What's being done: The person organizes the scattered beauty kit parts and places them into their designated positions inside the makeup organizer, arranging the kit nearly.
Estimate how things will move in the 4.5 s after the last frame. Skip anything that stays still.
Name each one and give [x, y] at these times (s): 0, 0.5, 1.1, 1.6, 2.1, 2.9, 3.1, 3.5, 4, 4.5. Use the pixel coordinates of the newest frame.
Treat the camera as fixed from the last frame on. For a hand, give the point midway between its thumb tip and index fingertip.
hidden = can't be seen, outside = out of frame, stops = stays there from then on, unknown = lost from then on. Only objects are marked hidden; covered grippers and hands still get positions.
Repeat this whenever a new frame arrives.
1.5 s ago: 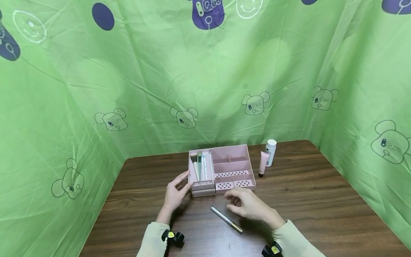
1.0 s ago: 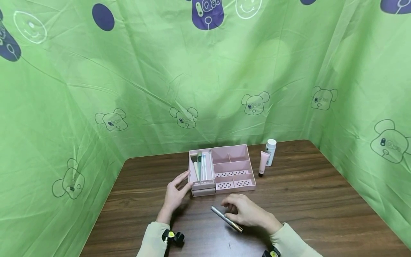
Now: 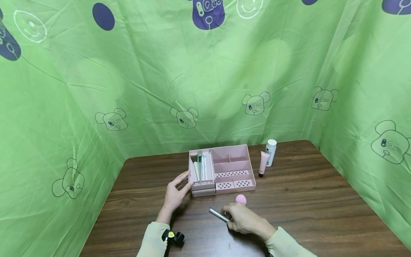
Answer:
silver makeup pen: [225, 219] [226, 218] [231, 202] [233, 191] [236, 179] [235, 168] [233, 167] [233, 169] [231, 173] [232, 173]
right hand: [225, 223] [227, 222] [231, 205] [234, 193] [236, 180] [236, 169] [235, 167] [234, 169] stops

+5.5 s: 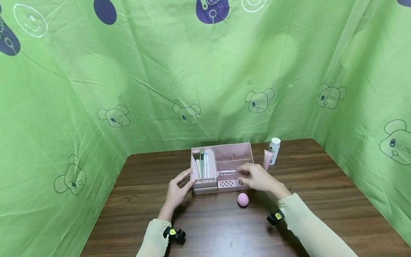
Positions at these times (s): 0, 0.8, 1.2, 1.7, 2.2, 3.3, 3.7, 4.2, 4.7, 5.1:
pink makeup sponge: [243, 200] [243, 200] [243, 200] [243, 199] [241, 195] [229, 176] [225, 173] [224, 172] [224, 176] [225, 180]
right hand: [237, 177] [237, 200] [240, 202] [240, 200] [238, 197] [227, 176] [223, 173] [221, 172] [221, 176] [222, 181]

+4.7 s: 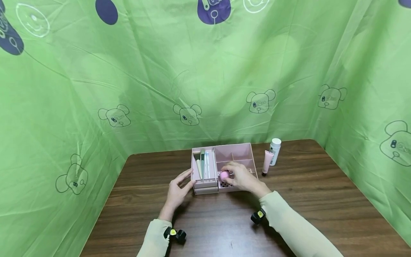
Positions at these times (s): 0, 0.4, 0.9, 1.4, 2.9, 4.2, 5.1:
right hand: [221, 176] [222, 181] [222, 183] [222, 183] [243, 148] [268, 152] [269, 159]

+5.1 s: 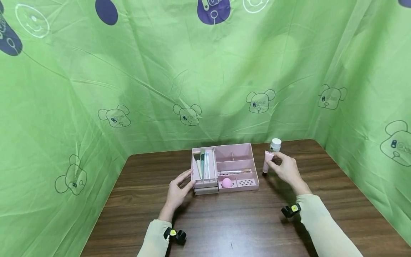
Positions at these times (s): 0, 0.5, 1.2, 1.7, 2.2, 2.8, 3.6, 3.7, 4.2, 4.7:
pink tube with dark cap: [267, 163] [270, 156] [257, 144] [242, 141] [232, 144] [227, 150] [226, 155] stops
right hand: [269, 159] [272, 154] [259, 139] [243, 137] [232, 139] [227, 146] [225, 155] [225, 155] [226, 153] [230, 151]

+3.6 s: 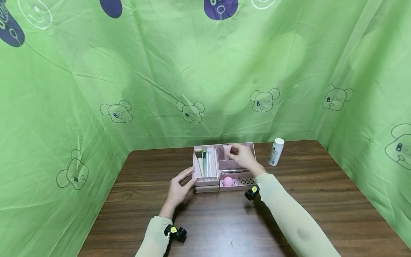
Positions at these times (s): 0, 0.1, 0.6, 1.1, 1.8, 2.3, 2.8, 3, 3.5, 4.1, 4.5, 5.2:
white bottle: [276, 152] [276, 152] [276, 152] [276, 152] [276, 152] [276, 152] [276, 152] [277, 153] [277, 152] [277, 152] [276, 149] [265, 139]
right hand: [227, 154] [227, 154] [228, 151] [233, 150] [248, 137] [270, 129] [279, 136] [279, 140] [279, 145] [279, 145] [279, 141] [267, 130]

